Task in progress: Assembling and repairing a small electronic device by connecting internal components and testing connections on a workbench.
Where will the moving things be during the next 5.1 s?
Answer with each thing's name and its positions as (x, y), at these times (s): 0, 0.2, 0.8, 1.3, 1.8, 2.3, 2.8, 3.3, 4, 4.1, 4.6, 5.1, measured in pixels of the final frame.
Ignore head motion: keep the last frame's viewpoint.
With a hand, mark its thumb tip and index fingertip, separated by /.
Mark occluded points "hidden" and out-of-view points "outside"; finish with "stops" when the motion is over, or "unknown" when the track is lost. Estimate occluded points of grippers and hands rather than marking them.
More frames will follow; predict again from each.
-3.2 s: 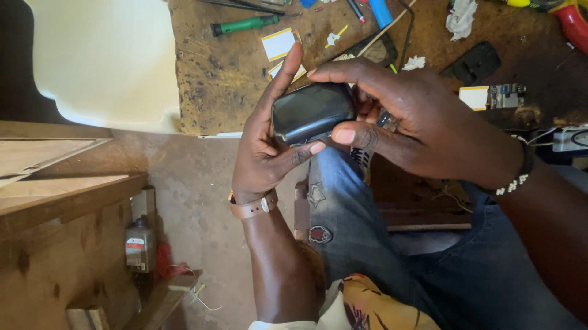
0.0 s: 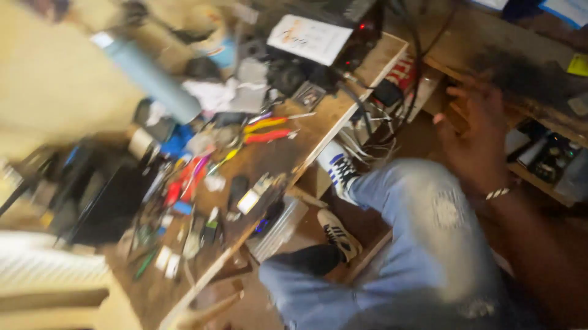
right hand: (439, 116)/(449, 91) (402, 187)/(398, 165) (344, 307)/(328, 283) (291, 235)/(276, 213) (289, 183)/(269, 150) stops

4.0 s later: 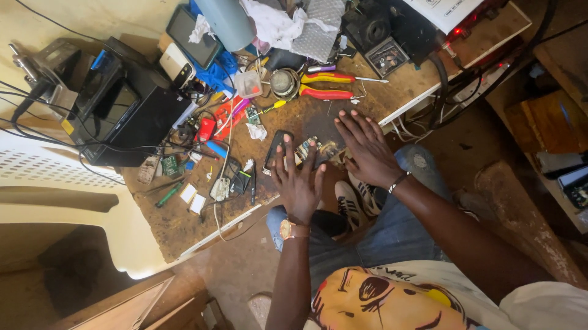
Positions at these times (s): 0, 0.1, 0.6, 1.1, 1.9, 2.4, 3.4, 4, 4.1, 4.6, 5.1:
flat bubble wrap sleeve: (319, 27) (319, 27) (319, 27) (319, 27) (319, 27) (319, 27) (319, 27) (319, 27) (316, 22) outside (273, 12)
large crumpled white tissue: (276, 26) (276, 26) (276, 26) (276, 26) (276, 26) (276, 26) (276, 26) (268, 11) (264, 10) outside (240, 23)
left hand: (324, 165)/(315, 145) (324, 165)/(315, 145) (324, 165)/(310, 141) (323, 164)/(309, 141) (277, 171)/(288, 176) (281, 171)/(292, 175) (292, 149)/(273, 131) (289, 34)/(288, 20) (295, 50)/(308, 15) (236, 7)/outside (268, 57)/(259, 32)
right hand: (345, 158)/(335, 121) (345, 158)/(336, 121) (345, 159)/(335, 121) (347, 161)/(335, 121) (347, 161)/(335, 123) (348, 161)/(335, 123) (348, 159)/(335, 121) (341, 141)/(333, 128) stops

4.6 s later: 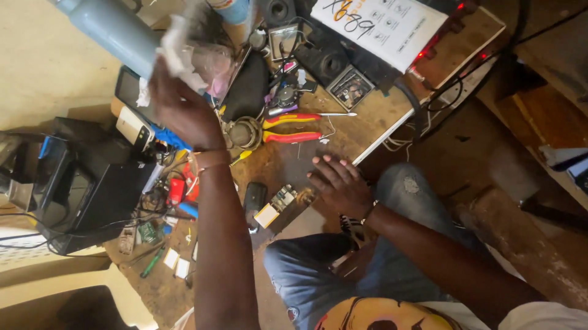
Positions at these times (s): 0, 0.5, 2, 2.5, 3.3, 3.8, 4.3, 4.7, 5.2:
flat bubble wrap sleeve: (191, 23) (220, 62) (238, 83) (238, 83) (213, 53) (227, 66) (247, 64) (264, 68) (269, 78)
large crumpled white tissue: (178, 53) (190, 78) (201, 83) stops
clear plastic cover: (219, 70) (219, 70) (219, 70) (219, 70) (219, 70) (219, 70) (219, 70) (207, 69) (135, 20)
left hand: (169, 81)/(161, 55) (225, 110)/(209, 87) (288, 198)/(277, 178) (257, 183)/(247, 164) (236, 86)/(228, 93) (255, 100)/(242, 99) (281, 94)/(259, 94) (284, 119)/(245, 93) (186, 14)/(129, 35)
right hand: (321, 184)/(309, 175) (320, 184)/(310, 174) (335, 205)/(315, 182) (330, 210)/(311, 182) (323, 192)/(312, 177) (320, 197)/(311, 176) (323, 191)/(312, 176) stops

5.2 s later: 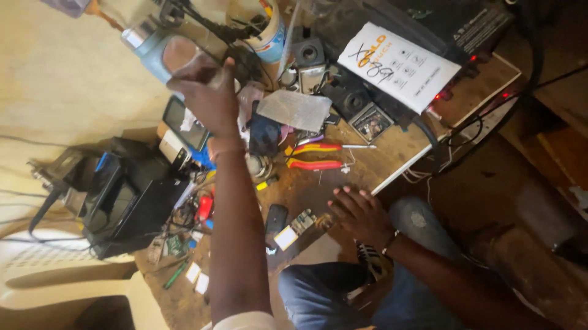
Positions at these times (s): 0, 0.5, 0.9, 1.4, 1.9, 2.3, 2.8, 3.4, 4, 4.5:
clear plastic cover: (191, 62) (222, 46) (229, 67) (226, 57) (219, 52) (219, 52) (219, 52) hidden hidden hidden
left hand: (232, 58)/(184, 74) (242, 40)/(185, 21) (233, 72)/(217, 50) (251, 65)/(223, 51) (202, 51)/(193, 33) (190, 29)/(184, 12) (185, 26)/(180, 6) (177, 29)/(178, 30) (182, 34)/(183, 23) (191, 38)/(190, 24)
right hand: (340, 217)/(330, 202) (342, 217)/(332, 205) (342, 217)/(333, 205) (340, 215)/(333, 205) (341, 214)/(333, 203) (342, 216)/(333, 205) (340, 217)/(333, 208) (344, 217)/(333, 207) (334, 232)/(332, 209) (336, 227)/(335, 209)

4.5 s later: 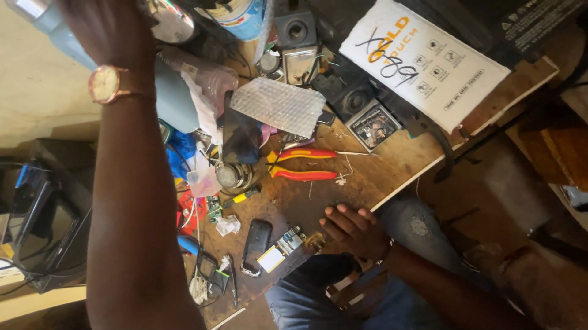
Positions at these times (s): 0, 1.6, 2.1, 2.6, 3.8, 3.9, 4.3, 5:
left hand: (123, 2)/outside (360, 301)/(346, 266) unknown
right hand: (323, 239)/(322, 221) outside/(355, 304) outside outside outside outside outside outside

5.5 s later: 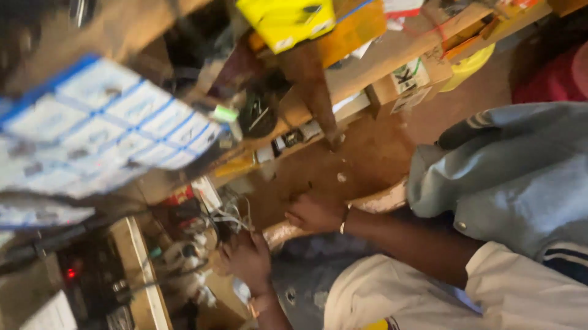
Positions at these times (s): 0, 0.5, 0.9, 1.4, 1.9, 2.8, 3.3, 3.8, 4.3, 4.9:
white bubble wrap packet: (306, 127) (306, 127) (306, 127) hidden hidden hidden hidden (279, 159) outside outside
left hand: (253, 230)/(251, 233) (252, 231)/(248, 236) (244, 233)/(242, 240) (241, 237)/(242, 238) (237, 236)/(241, 241) (243, 234)/(245, 238) (241, 233)/(241, 235) (221, 291)/(198, 281) outside outside
right hand: (287, 216)/(292, 212) (283, 218)/(289, 211) (288, 214)/(284, 210) (291, 150)/(296, 134) (299, 147)/(300, 142) (311, 124)/(320, 124) (333, 108)/(332, 97) (291, 148)/(284, 145) outside outside

